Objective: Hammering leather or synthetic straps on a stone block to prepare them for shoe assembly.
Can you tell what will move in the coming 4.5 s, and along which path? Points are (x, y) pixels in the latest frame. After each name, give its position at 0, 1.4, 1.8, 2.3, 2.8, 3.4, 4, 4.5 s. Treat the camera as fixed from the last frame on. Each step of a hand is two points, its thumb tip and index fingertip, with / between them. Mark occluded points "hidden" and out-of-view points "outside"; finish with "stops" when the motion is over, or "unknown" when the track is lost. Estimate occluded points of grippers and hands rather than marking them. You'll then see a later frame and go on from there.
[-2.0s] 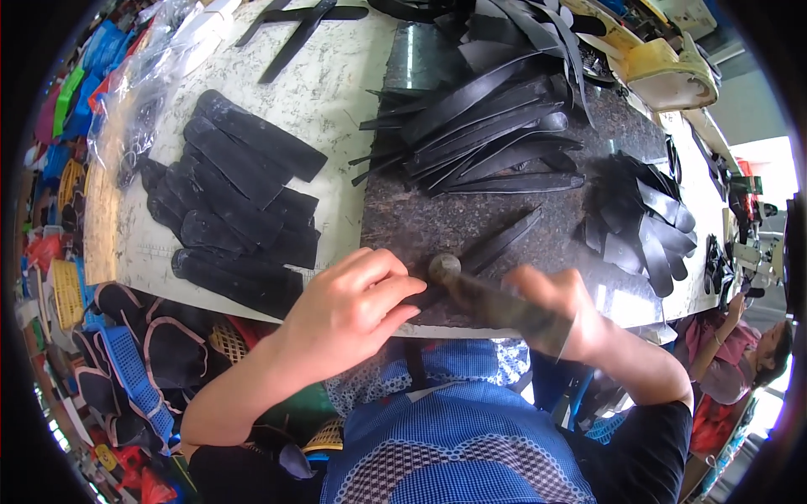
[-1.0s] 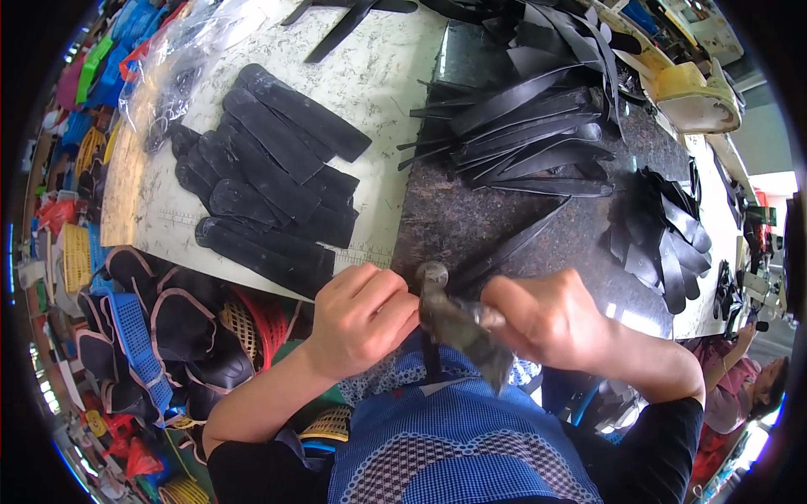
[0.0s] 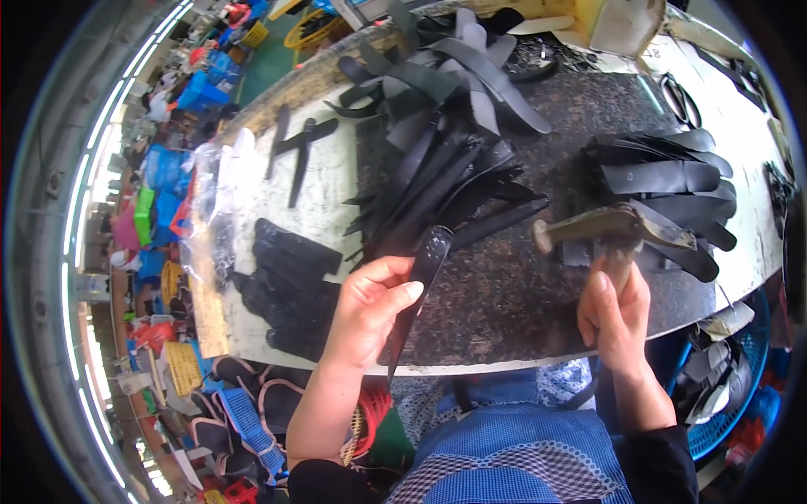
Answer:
metal hammer with wooden handle: (614, 229) (536, 342) (529, 375) (617, 255) (612, 252) (580, 300) (540, 306) (334, 249)
black leather strap: (416, 290) (408, 334) (390, 330) (451, 300) (416, 195) stops
left hand: (418, 289)/(425, 266) (465, 351)/(482, 327) (442, 355)/(471, 333) (427, 305)/(438, 296) (466, 354)/(458, 349) (419, 436)/(393, 433) (327, 252)/(322, 238) (324, 256)/(321, 242)
right hand: (597, 274)/(593, 279) (544, 349)/(563, 329) (550, 367)/(561, 354) (597, 297)/(596, 310) (627, 283)/(617, 297) (565, 342)/(574, 335) (524, 354)/(540, 358) (355, 278)/(367, 267)

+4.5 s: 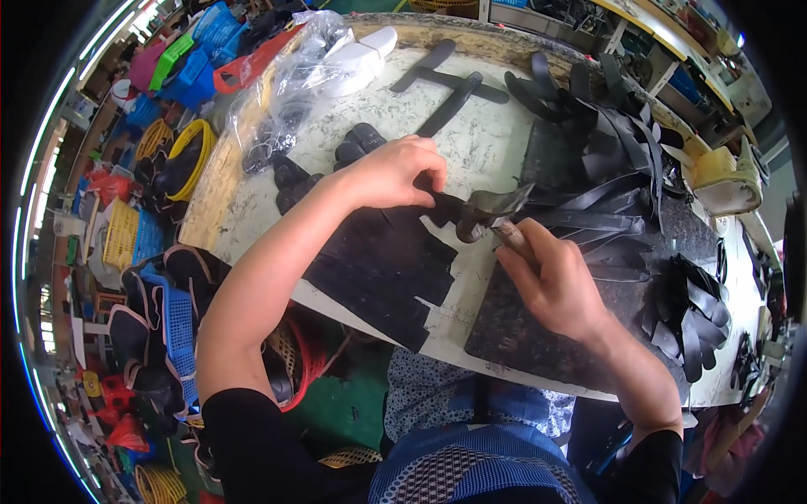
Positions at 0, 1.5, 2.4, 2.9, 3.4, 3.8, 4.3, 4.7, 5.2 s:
metal hammer with wooden handle: (496, 214) (637, 286) (646, 345) (621, 377) (628, 363) (635, 344) (634, 336) (611, 364) (606, 356)
black leather strap: (410, 183) (583, 340) (600, 332) (586, 338) (592, 329) (584, 330) (573, 336) (585, 327) (578, 328)
left hand: (424, 206)/(430, 191) (563, 344)/(560, 339) (574, 341)/(597, 327) (560, 340)/(587, 328) (568, 332)/(588, 321) (551, 342)/(575, 328) (542, 350)/(554, 342) (544, 342)/(559, 329) (529, 356)/(543, 340)
right hand: (504, 255)/(521, 251) (585, 344)/(604, 325) (639, 360)/(649, 349) (621, 373)/(631, 365) (625, 362)/(631, 352) (618, 358)/(620, 360) (613, 356)/(615, 352) (604, 367)/(606, 352) (593, 367)/(600, 353)

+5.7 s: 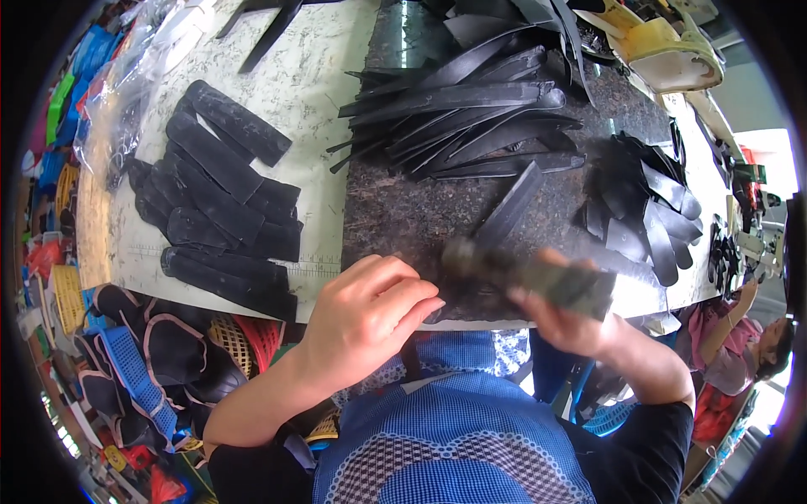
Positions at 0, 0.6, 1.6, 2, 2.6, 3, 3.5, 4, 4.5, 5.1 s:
metal hammer with wooden handle: (536, 277) (553, 303) (522, 310) (519, 311) (522, 307) (510, 283) (522, 284) (513, 295) (517, 297) (526, 304)
black leather strap: (485, 237) (522, 252) (509, 257) (514, 256) (449, 291) (455, 295) (456, 300) (450, 304) (450, 305) (443, 311)
left hand: (432, 304)/(426, 293) (430, 300)/(442, 283) (418, 310)/(429, 296) (422, 308)/(428, 296) (407, 282)/(410, 262) (411, 292)/(411, 273) (404, 290)/(413, 278) (410, 304)/(419, 284) (421, 291)/(424, 276) (426, 294)/(428, 279)
right hand: (517, 297)/(527, 286) (534, 310)/(544, 294) (508, 317)/(521, 297) (515, 319)/(525, 299) (516, 314)/(525, 299) (498, 292)/(514, 272) (503, 289)/(519, 268) (498, 300)/(514, 280) (505, 299)/(525, 279) (504, 303)/(526, 283)

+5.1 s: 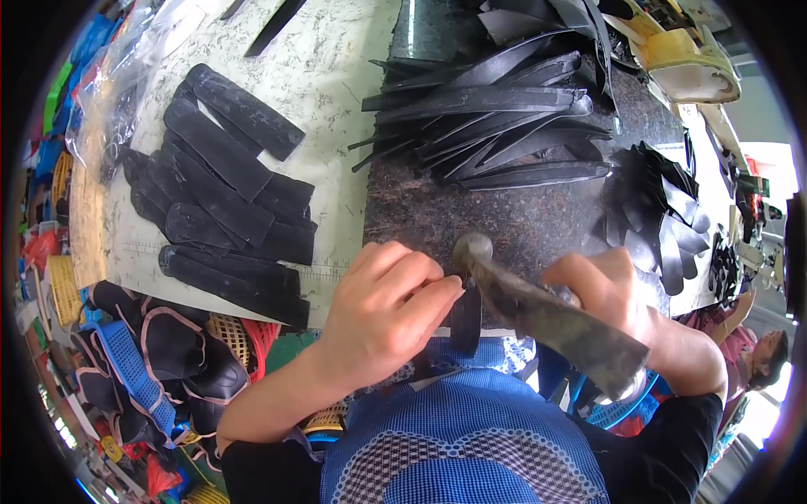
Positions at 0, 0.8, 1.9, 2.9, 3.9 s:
metal hammer with wooden handle: (549, 315) (540, 300) (546, 308) (586, 244) (565, 255)
black leather strap: (464, 318) (462, 324) (479, 295) (502, 249) (492, 249)
left hand: (446, 299)/(450, 285) (449, 306)/(454, 293) (465, 280)/(474, 269) (472, 263)/(491, 242) (459, 261)/(474, 240)
right hand: (527, 313)/(550, 294) (530, 305)/(549, 288) (554, 297)/(569, 283) (564, 283)/(576, 268) (554, 271)/(565, 255)

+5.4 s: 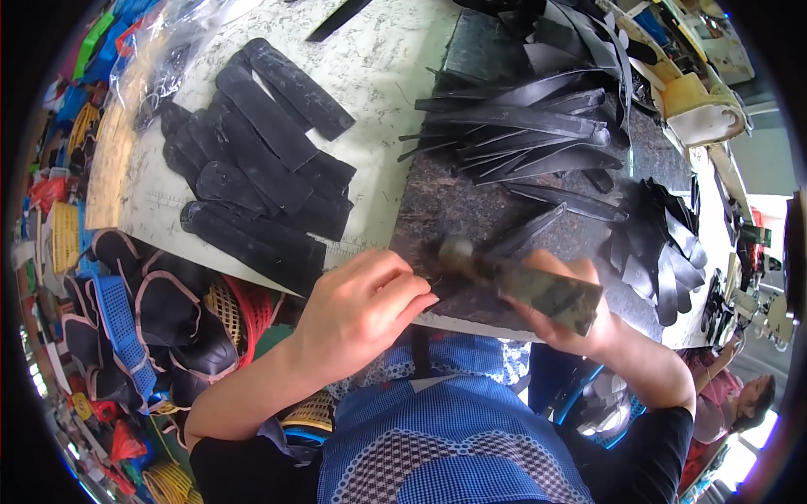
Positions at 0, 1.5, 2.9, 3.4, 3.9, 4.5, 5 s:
metal hammer with wooden handle: (527, 283) (649, 277) (304, 93) (612, 199) (607, 312) (620, 297) (645, 261)
black leather strap: (504, 243) (519, 233) hidden hidden (550, 152) stops
black leather strap: (300, 88) (300, 88) (116, 22) (510, 308) (548, 263) (550, 268) (550, 256)
left hand: (423, 303)/(422, 292) (494, 223)/(528, 207) unknown
right hand: (504, 312)/(522, 290) (638, 298)/(620, 311) (324, 121)/(353, 114) (547, 286)/(585, 258) (591, 333)/(599, 310) (598, 311)/(609, 299) (625, 271)/(616, 273)

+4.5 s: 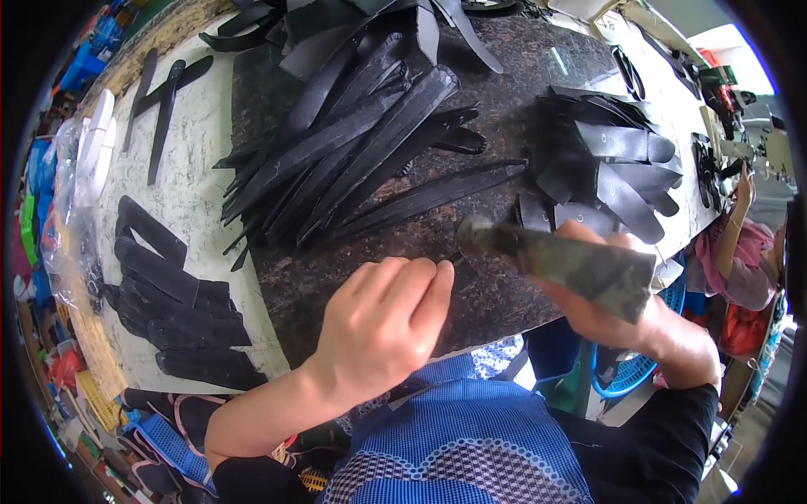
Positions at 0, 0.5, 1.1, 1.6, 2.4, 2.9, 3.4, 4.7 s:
metal hammer with wooden handle: (561, 262) (577, 205) (539, 290) (505, 307) (487, 293) (469, 296) (447, 300) (480, 321)
black leather strap: (451, 275) (445, 262) (427, 287) (409, 294) (398, 284) (388, 290) (375, 297) (379, 353)
left hand: (430, 297)/(443, 277) (417, 275)/(433, 260) (391, 320)/(403, 294) (376, 334)/(384, 312) (367, 326)/(368, 309) (358, 345)/(352, 335) (355, 354)/(342, 348) (364, 342)/(350, 337)
right hand: (540, 290)/(547, 272) (554, 231)/(544, 237) (508, 294)/(515, 273) (491, 307)/(490, 292) (473, 303)/(474, 292) (461, 319)/(458, 308) (441, 337)/(440, 319) (461, 335)/(458, 325)

